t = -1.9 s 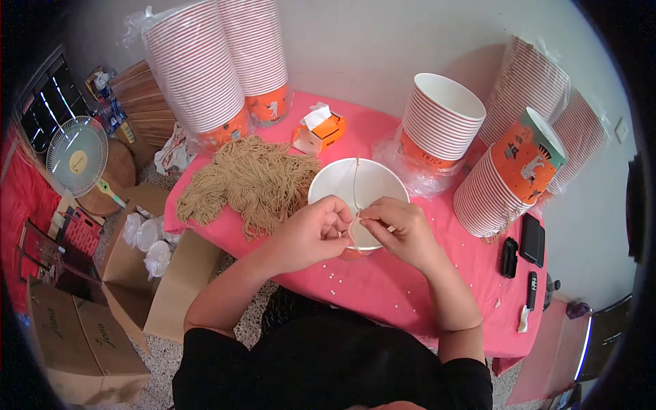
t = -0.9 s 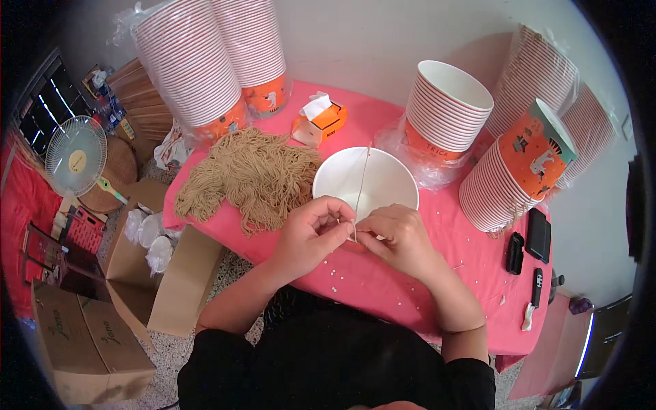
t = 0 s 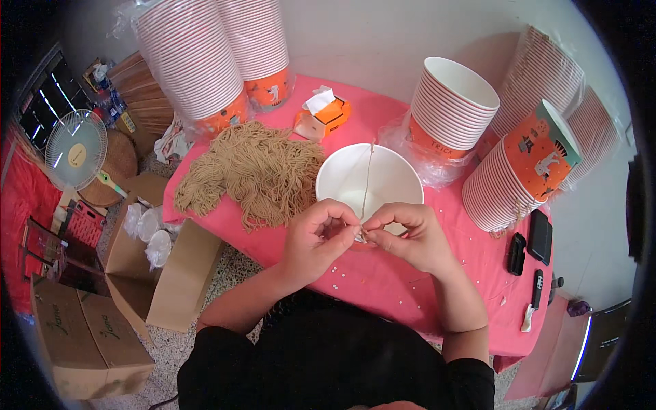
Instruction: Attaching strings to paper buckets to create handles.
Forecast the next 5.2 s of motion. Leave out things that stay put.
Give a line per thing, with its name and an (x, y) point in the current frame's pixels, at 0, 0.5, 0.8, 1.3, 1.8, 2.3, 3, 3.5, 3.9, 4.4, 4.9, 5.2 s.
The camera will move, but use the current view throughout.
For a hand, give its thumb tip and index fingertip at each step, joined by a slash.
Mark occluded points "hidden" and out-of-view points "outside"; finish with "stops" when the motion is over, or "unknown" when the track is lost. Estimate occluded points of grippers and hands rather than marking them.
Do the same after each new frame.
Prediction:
left hand: (354, 228)/(352, 222) (360, 232)/(361, 226) (362, 230)/(366, 220) (361, 228)/(365, 218) (348, 219)/(352, 216) (344, 220)/(346, 216) (342, 212)/(347, 210) (358, 225)/(359, 203) (367, 234)/(367, 235) (359, 229)/(359, 223) (353, 236)/(353, 227) (348, 224)/(351, 219)
right hand: (372, 235)/(367, 229) (370, 238)/(373, 235) (373, 229)/(381, 224) (369, 236)/(376, 224) (362, 233)/(368, 225) (365, 236)/(367, 233) (365, 246)/(369, 240) (373, 228)/(375, 223) (376, 225)/(380, 220) (357, 238)/(359, 230) (360, 244)/(360, 240) (365, 240)/(362, 237)

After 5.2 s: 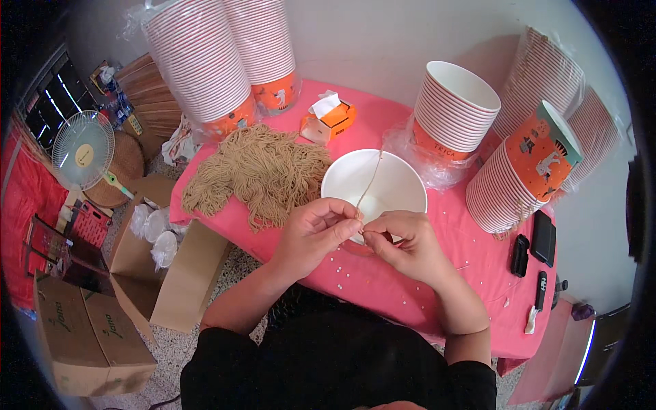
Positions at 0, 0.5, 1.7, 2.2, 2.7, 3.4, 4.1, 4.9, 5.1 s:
orange paper bucket: (373, 197) (374, 197) (371, 211) (381, 240) (394, 229) (393, 232) (540, 176) (551, 146) (545, 151)
piece of tan twine: (362, 197) (367, 198) (373, 205) (399, 180) (411, 178) (450, 241) (490, 227) (522, 214) (522, 215)
left hand: (353, 224)/(356, 219) (357, 223)/(361, 219) (359, 219)/(367, 220) (323, 217)/(320, 215) (362, 237)/(360, 201) (342, 205)/(354, 176) (414, 200)/(433, 215) (378, 207)/(385, 205) (379, 208)/(386, 206)
right hand: (369, 239)/(367, 236) (371, 244)/(377, 245) (385, 204)/(386, 195) (453, 173)/(457, 170) (435, 163)/(439, 161) (435, 231)/(430, 215) (575, 224)/(571, 216) (579, 120)/(571, 139) (573, 130)/(566, 147)

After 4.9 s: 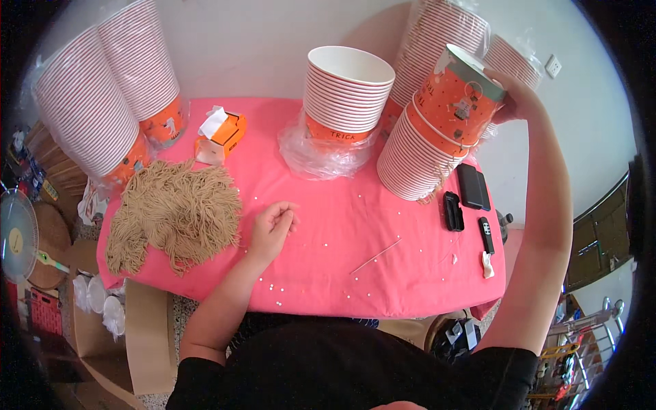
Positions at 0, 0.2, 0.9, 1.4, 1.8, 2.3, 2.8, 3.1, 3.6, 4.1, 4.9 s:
orange paper bucket: (351, 67) (351, 67) (345, 65) (341, 58) (374, 8) (315, 186) (322, 190) (310, 200) stops
piece of tan twine: hidden hidden hidden hidden hidden hidden hidden (278, 211) (288, 219) stops
left hand: (290, 212)/(296, 207) (291, 212)/(297, 208) (290, 212)/(296, 206) (310, 224)/(312, 217) (257, 232)/(254, 228) (243, 247)/(244, 243) (305, 245)/(301, 241) (277, 219)/(273, 215) (285, 226)/(280, 224) stops
right hand: (486, 68)/(480, 88) (481, 79)/(475, 97) (377, 83)/(371, 77) (369, 65)/(374, 66) (443, 18)/(438, 8) (369, 181)/(369, 171) (378, 195)/(375, 187) (373, 216)/(367, 198) (309, 210)/(303, 206) (299, 215)/(294, 211) (301, 216)/(299, 212)

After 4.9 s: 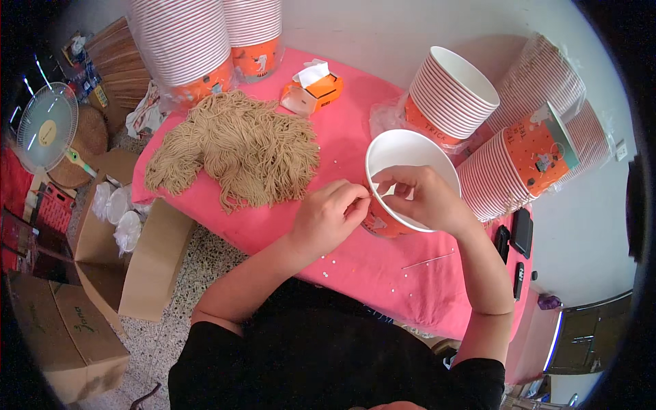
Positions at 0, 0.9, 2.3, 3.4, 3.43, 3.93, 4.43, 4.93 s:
orange paper bucket: (410, 179) (424, 193) (412, 196) (406, 194) (406, 193) (415, 191) stops
piece of tan twine: (372, 192) (432, 167) (400, 222) (406, 223) (405, 224) (380, 246) (378, 247) (375, 247)
left hand: (364, 202)/(361, 198) (379, 200)/(388, 174) (345, 209)/(355, 204) (375, 199)/(376, 205) (375, 201)/(376, 206) (369, 204)/(371, 206) (370, 209)/(371, 201) (368, 203)/(366, 201)
right hand: (386, 195)/(384, 191) (456, 156)/(455, 155) (430, 236)/(435, 229) (406, 202)/(411, 194) (408, 201)/(415, 192) (384, 205)/(395, 196) (379, 205)/(382, 205) (377, 205)/(388, 207)

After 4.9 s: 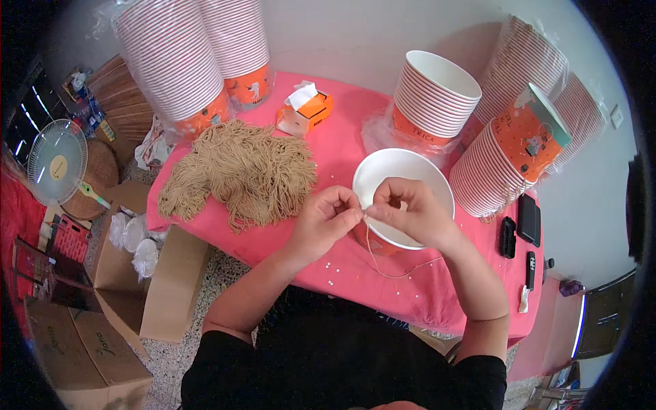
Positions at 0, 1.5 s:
orange paper bucket: (402, 197) (387, 201)
piece of tan twine: (370, 252) (376, 236)
right hand: (368, 213)/(379, 213) (398, 209)/(398, 205)

